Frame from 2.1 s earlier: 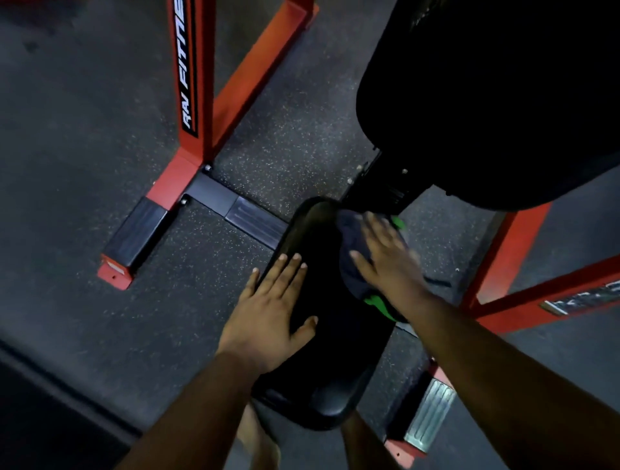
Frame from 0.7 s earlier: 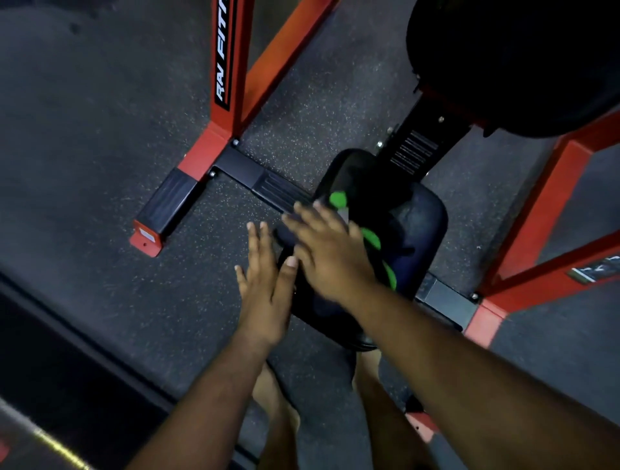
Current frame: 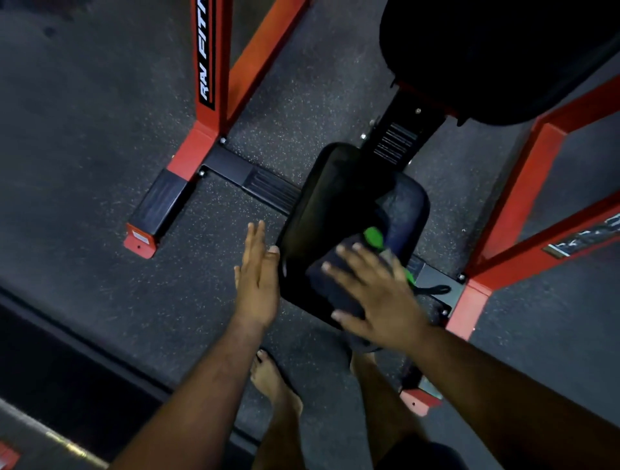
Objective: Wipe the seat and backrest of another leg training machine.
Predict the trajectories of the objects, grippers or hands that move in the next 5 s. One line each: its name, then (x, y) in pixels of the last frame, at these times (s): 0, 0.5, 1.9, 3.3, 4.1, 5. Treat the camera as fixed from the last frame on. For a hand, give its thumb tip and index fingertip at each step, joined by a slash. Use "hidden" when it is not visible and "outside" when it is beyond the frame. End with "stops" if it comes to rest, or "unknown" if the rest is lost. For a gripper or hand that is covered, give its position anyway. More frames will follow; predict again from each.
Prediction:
dark blue-grey cloth with green trim: (356, 281) (394, 234) (409, 208) (398, 226) (352, 257) (355, 293)
left hand: (271, 248)/(263, 221) (350, 247)/(339, 206) (354, 252)/(339, 207) (345, 248)/(336, 209) (313, 243)/(286, 208) (303, 265)/(277, 234)
right hand: (334, 310)/(326, 265) (382, 216)/(386, 188) (417, 201)/(413, 179) (396, 211)/(412, 193) (330, 239)/(333, 204) (331, 319)/(320, 276)

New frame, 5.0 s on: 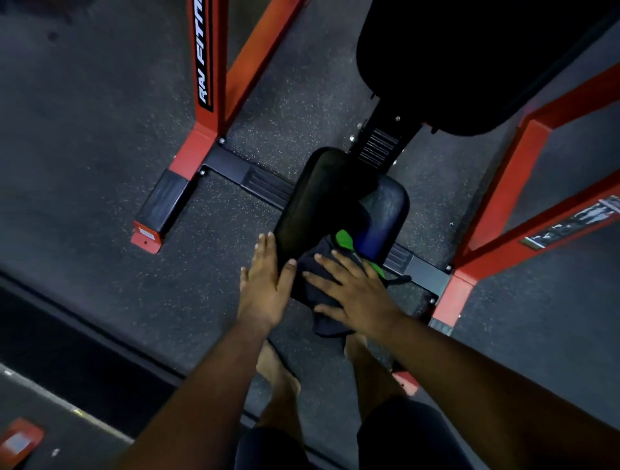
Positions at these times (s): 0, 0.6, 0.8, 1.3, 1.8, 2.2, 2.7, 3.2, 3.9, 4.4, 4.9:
dark blue-grey cloth with green trim: (337, 283) (399, 274) (499, 223) hidden hidden hidden hidden hidden hidden hidden hidden
left hand: (292, 260)/(270, 233) (398, 262)/(390, 238) (472, 182)/(499, 145) unknown
right hand: (317, 306)/(307, 269) (368, 333)/(432, 214) (577, 215)/outside unknown

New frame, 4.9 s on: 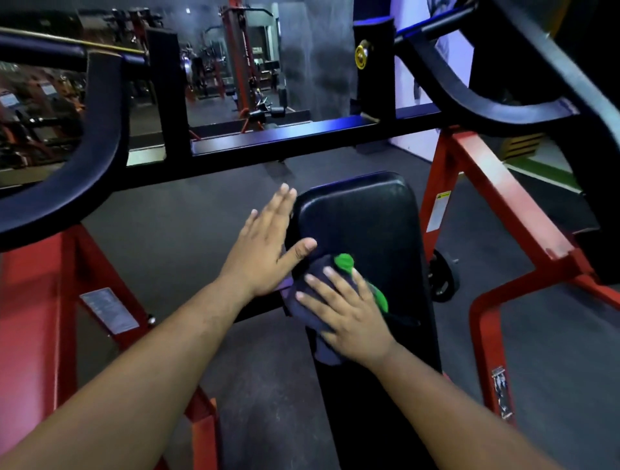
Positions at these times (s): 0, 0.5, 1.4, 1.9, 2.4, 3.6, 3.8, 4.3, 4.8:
dark blue-grey cloth with green trim: (331, 302) (404, 276) (363, 243) (386, 263) (388, 252) (389, 243) (404, 297) (403, 315) (354, 291)
left hand: (311, 239)/(292, 191) (348, 248)/(334, 197) (342, 246)/(330, 192) (341, 248)/(336, 199) (336, 248)/(334, 198) (334, 239)/(326, 195) (341, 236)/(328, 192) (358, 332)/(317, 308) (365, 365)/(318, 345)
right hand: (319, 318)/(304, 287) (394, 261)/(406, 237) (342, 231)/(351, 191) (374, 250)/(392, 216) (373, 233)/(399, 200) (367, 231)/(372, 194) (383, 300)/(384, 263) (395, 331)/(373, 312) (343, 301)/(309, 294)

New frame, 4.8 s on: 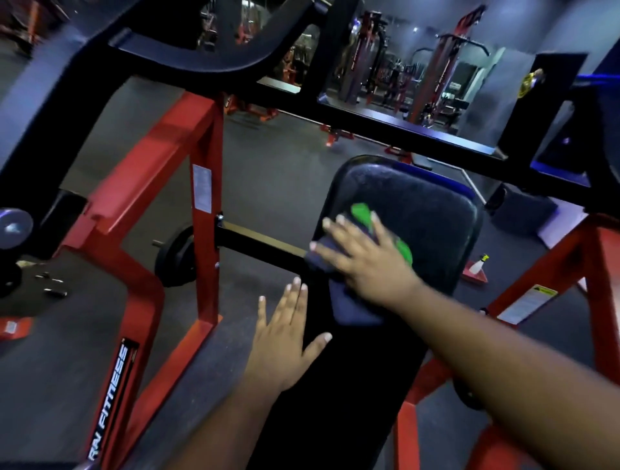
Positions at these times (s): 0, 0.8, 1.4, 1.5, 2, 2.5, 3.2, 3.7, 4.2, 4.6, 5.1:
dark blue-grey cloth with green trim: (358, 266) (324, 322) (300, 400) (316, 342) (266, 452) (289, 458) (382, 299) (401, 353) (351, 466) outside (436, 344)
left hand: (323, 333)/(301, 292) (304, 382)/(280, 340) (285, 463)/(258, 425) (282, 468)/(254, 419) outside outside/(244, 469) (352, 370)/(334, 311) (344, 406)/(335, 346) outside/(302, 426) outside/(301, 442) (379, 358)/(375, 293)
right hand: (344, 270)/(319, 238) (308, 330)/(291, 300) (293, 409)/(262, 388) (299, 349)/(281, 321) (249, 462)/(233, 434) outside/(265, 453) (380, 299)/(363, 275) (380, 357)/(392, 328) (330, 467)/(350, 441) outside (434, 359)/(454, 316)

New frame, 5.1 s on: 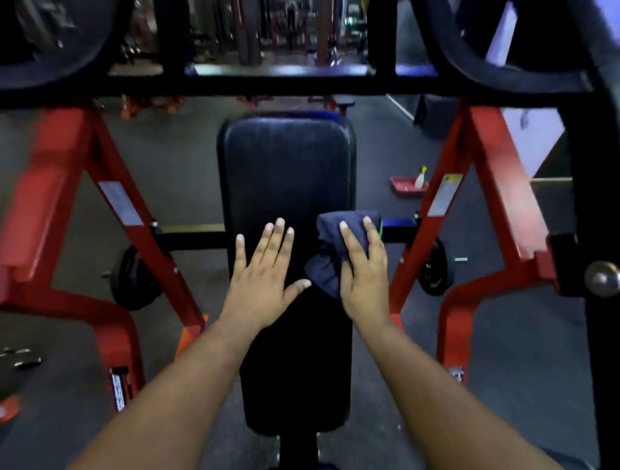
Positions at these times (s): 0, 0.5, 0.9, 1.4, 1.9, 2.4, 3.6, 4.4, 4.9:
dark blue-grey cloth with green trim: (344, 250) (336, 174) (340, 201) (324, 140) (299, 129) (326, 137) (253, 135) (321, 253) (337, 254)
left hand: (305, 280)/(285, 230) (293, 223)/(273, 174) (294, 223)/(276, 174) (277, 213)/(257, 164) (272, 211)/(251, 162) (273, 210)/(250, 161) (261, 284)/(237, 247) (278, 285)/(255, 249) (285, 295)/(266, 258)
right hand: (348, 262)/(347, 223) (323, 164)/(332, 130) (316, 213)/(320, 182) (304, 153)/(304, 115) (288, 137)/(277, 107) (315, 154)/(312, 121) (240, 164)/(215, 136) (312, 272)/(295, 249) (326, 267)/(321, 237)

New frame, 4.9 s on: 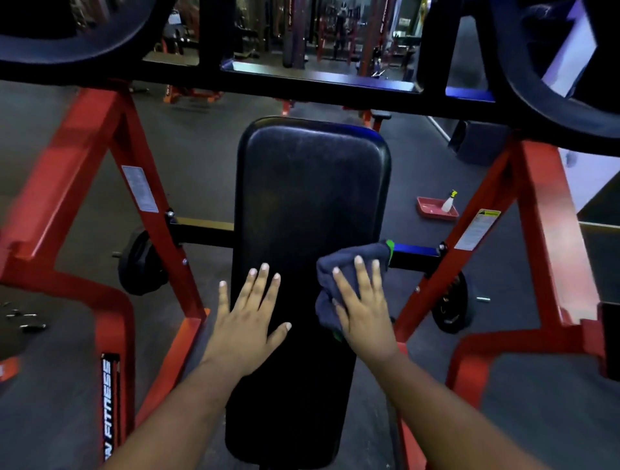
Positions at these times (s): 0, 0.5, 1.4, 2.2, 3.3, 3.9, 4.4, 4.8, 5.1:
dark blue-grey cloth with green trim: (351, 286) (337, 331) (260, 279) (271, 454) (332, 414) outside outside outside outside
left hand: (286, 322)/(273, 277) (282, 348)/(270, 303) (232, 406)/(224, 358) outside/(209, 456) (272, 452)/(276, 408) outside/(234, 452) outside outside outside
right hand: (336, 297)/(335, 265) (331, 348)/(319, 316) (244, 297)/(227, 271) outside (321, 414)/(348, 394) outside/(252, 466) outside outside outside

